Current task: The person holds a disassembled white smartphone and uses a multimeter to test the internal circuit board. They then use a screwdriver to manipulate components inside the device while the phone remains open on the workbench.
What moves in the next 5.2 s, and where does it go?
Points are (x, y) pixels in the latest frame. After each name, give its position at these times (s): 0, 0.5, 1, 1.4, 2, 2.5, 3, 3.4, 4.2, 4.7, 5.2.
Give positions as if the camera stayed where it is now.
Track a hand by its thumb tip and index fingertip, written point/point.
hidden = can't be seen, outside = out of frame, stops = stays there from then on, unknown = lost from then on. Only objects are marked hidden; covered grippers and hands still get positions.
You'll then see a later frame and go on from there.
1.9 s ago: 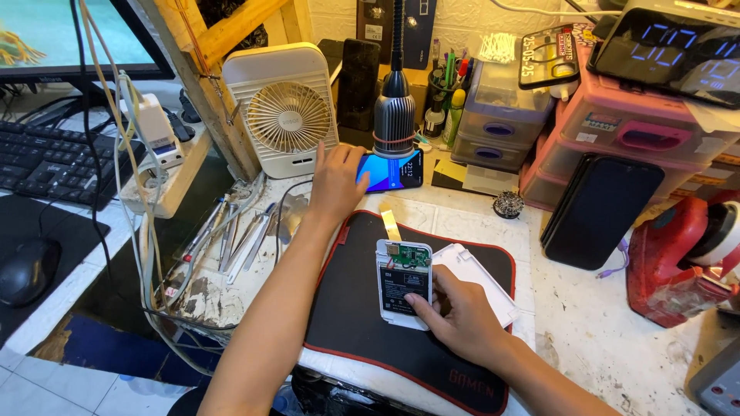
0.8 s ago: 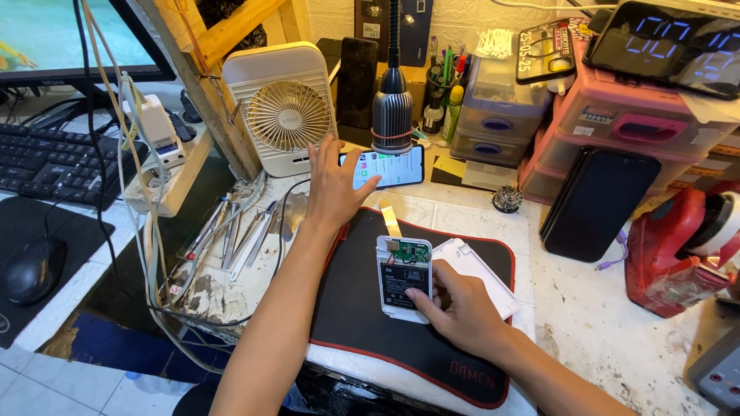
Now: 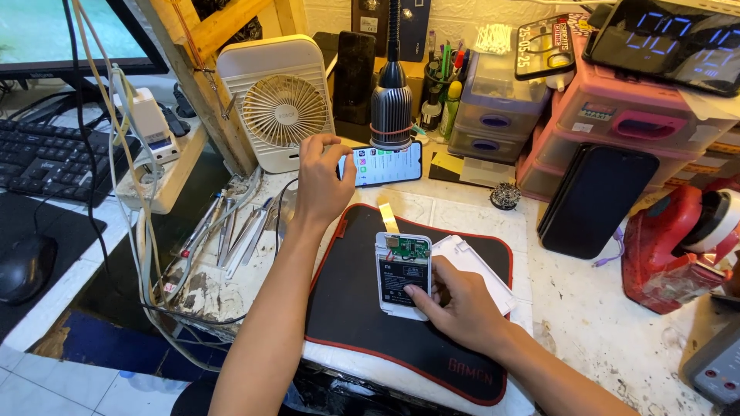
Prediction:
opened white phone with battery and green circuit board: (404, 276) (404, 275) (419, 260) (425, 254) (454, 231) (492, 212) (508, 208) (505, 204) (431, 197) (429, 194) (411, 247)
white plastic back cover: (476, 270) (476, 270) (476, 270) (476, 270) (476, 270) (476, 270) (476, 270) (476, 270) (466, 278) (463, 272) (480, 248)
small shiny gold strip: (388, 218) (388, 218) (388, 218) (388, 218) (384, 251) (415, 228) (427, 221) (425, 210) stops
left hand: (348, 157)/(351, 152) (352, 158)/(353, 153) (355, 164)/(359, 170) (374, 178)/(382, 190) (420, 214)/(429, 226) (407, 236)/(413, 234) (399, 227)/(415, 219) (411, 227)/(425, 222) (416, 189)/(422, 196) (415, 187)/(422, 193) (414, 225)/(411, 236)
right hand: (411, 292)/(413, 271) (410, 292)/(414, 275) (424, 275)/(433, 263) (429, 269)/(434, 247) (459, 247)/(475, 229) (485, 224)/(505, 206) (495, 219)/(514, 202) (493, 216)/(507, 200) (453, 283)/(488, 260) (456, 289)/(474, 254) (486, 230)/(475, 232)

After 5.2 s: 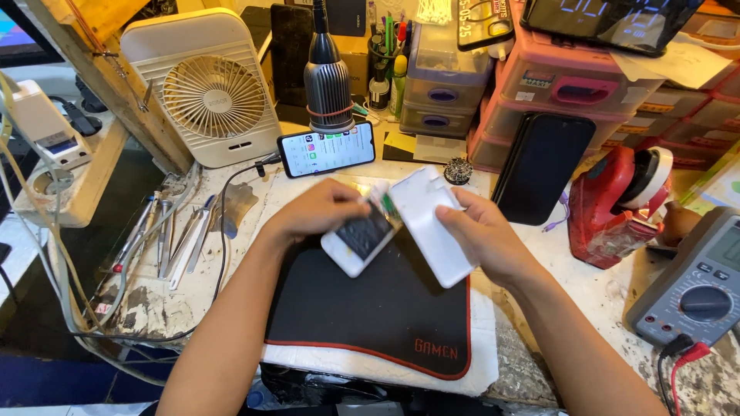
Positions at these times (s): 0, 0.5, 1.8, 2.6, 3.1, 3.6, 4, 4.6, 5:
opened white phone with battery and green circuit board: (363, 232) (356, 270) (369, 267) stops
white plastic back cover: (434, 225) (410, 262) (394, 234) (401, 225) (402, 234) (409, 245) (403, 212) (395, 217) (402, 226)
left hand: (367, 208)/(365, 220) (381, 249)/(381, 238) (394, 236)/(419, 233) (389, 213)/(376, 234) (392, 221)/(377, 239) (397, 224)/(399, 243) (388, 198)/(389, 214) (384, 203)/(391, 210) (390, 212)/(396, 216)
right hand: (438, 207)/(428, 209) (409, 248)/(394, 243) (410, 252)/(399, 233) (442, 205)/(427, 200) (439, 212)/(432, 211) (440, 231)/(433, 217) (450, 205)/(440, 196) (446, 208)/(433, 202) (444, 208)/(430, 203)

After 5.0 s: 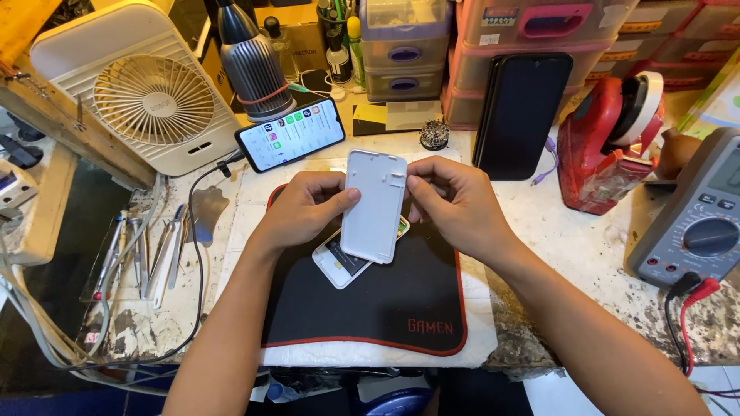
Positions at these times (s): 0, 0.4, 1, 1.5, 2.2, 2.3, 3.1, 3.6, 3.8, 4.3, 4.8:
opened white phone with battery and green circuit board: (353, 254) (353, 254) (353, 254) (353, 254) (353, 254) (353, 254) (348, 252) (358, 241) (358, 240) (345, 249) (346, 241)
white plastic back cover: (373, 206) (365, 211) (358, 207) (355, 195) (445, 255) (448, 252) (413, 222) stops
left hand: (357, 194)/(367, 196) (355, 195)/(369, 199) (353, 189)/(367, 185) (342, 178)/(356, 173) (341, 204)/(332, 215) (339, 204)/(330, 215) (336, 215)/(338, 217) (329, 206)/(331, 217) (334, 208)/(334, 222) (342, 217)/(344, 226) (345, 219)/(349, 213)
right hand: (411, 180)/(397, 177) (413, 178)/(399, 176) (408, 180)/(399, 180) (424, 159)/(407, 185) (441, 222)/(425, 210) (448, 215)/(433, 201) (390, 262)/(379, 257) (391, 255)/(389, 248) stops

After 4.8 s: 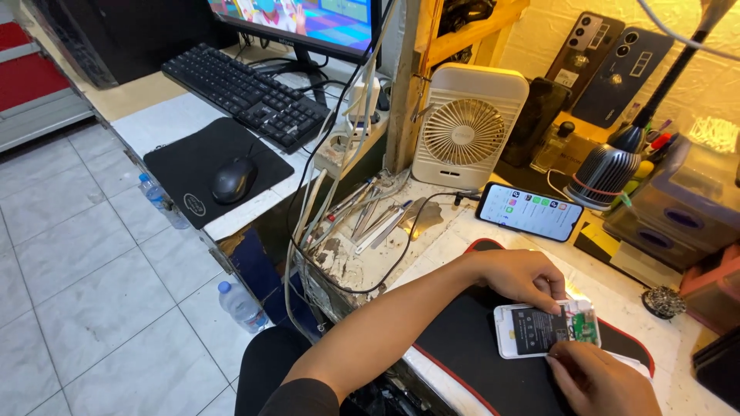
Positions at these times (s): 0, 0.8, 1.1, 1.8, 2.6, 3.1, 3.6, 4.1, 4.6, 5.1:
opened white phone with battery and green circuit board: (546, 328) (594, 318) (593, 312) (578, 324) (590, 344) (591, 341) (599, 354) (596, 365) (594, 361) (595, 350)
left hand: (558, 311)/(557, 308) (575, 297)/(586, 289) (582, 304)/(569, 310) (597, 283)/(592, 294) (602, 281)/(592, 297) (604, 289)/(599, 305) (612, 303)/(599, 329) (618, 321)/(610, 344) (615, 317)/(608, 341) (607, 322)/(606, 331)
right hand: (551, 365)/(554, 360) (576, 339)/(599, 389) (583, 333)/(584, 374) (570, 340)/(581, 384) (641, 325)/(612, 332) (647, 329)/(627, 339) (636, 322)/(608, 313) (637, 324)/(606, 318) (638, 323)/(614, 321) (648, 324)/(623, 318)

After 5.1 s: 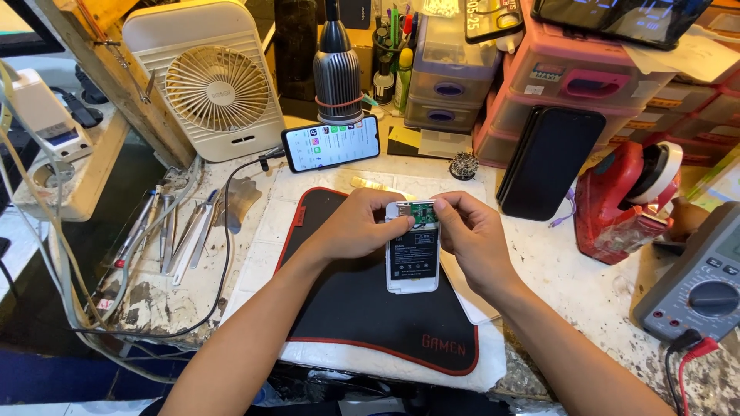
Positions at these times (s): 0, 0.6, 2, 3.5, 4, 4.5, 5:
opened white phone with battery and green circuit board: (413, 246) (412, 248) (402, 235) (404, 217) (407, 213) (415, 202) (412, 198)
left hand: (410, 218)/(416, 224) (412, 217)/(419, 223) (400, 204)/(403, 216) (393, 200)/(406, 177) (398, 199)/(410, 174) (402, 198)/(415, 178) (395, 185)/(412, 171)
right hand: (438, 201)/(423, 205) (434, 206)/(423, 207) (410, 233)/(400, 220) (412, 235)/(408, 226) (414, 228)/(411, 224) (440, 201)/(416, 208) (449, 198)/(433, 204)

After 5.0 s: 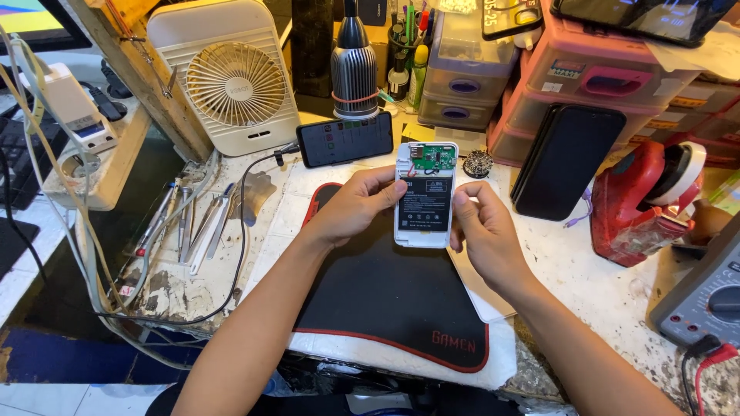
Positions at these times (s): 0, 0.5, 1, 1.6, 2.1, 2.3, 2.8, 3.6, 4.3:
opened white phone with battery and green circuit board: (424, 195) (427, 204) (429, 218) (431, 218) (428, 214) (430, 202) (425, 205) stops
left hand: (408, 181)/(425, 168) (411, 190)/(428, 178) (381, 180)/(373, 154) (331, 161)/(333, 166) (379, 173)/(387, 196) (412, 199)/(417, 214) (408, 195)/(423, 207) (403, 196)/(418, 207) (411, 200)/(425, 208)
right hand: (462, 195)/(446, 201) (469, 186)/(458, 228) (431, 218)/(432, 218) (442, 203)/(436, 226) (452, 194)/(432, 225) (454, 197)/(427, 215) (428, 225)/(417, 227) (430, 229)/(418, 233) (435, 226)/(421, 224)

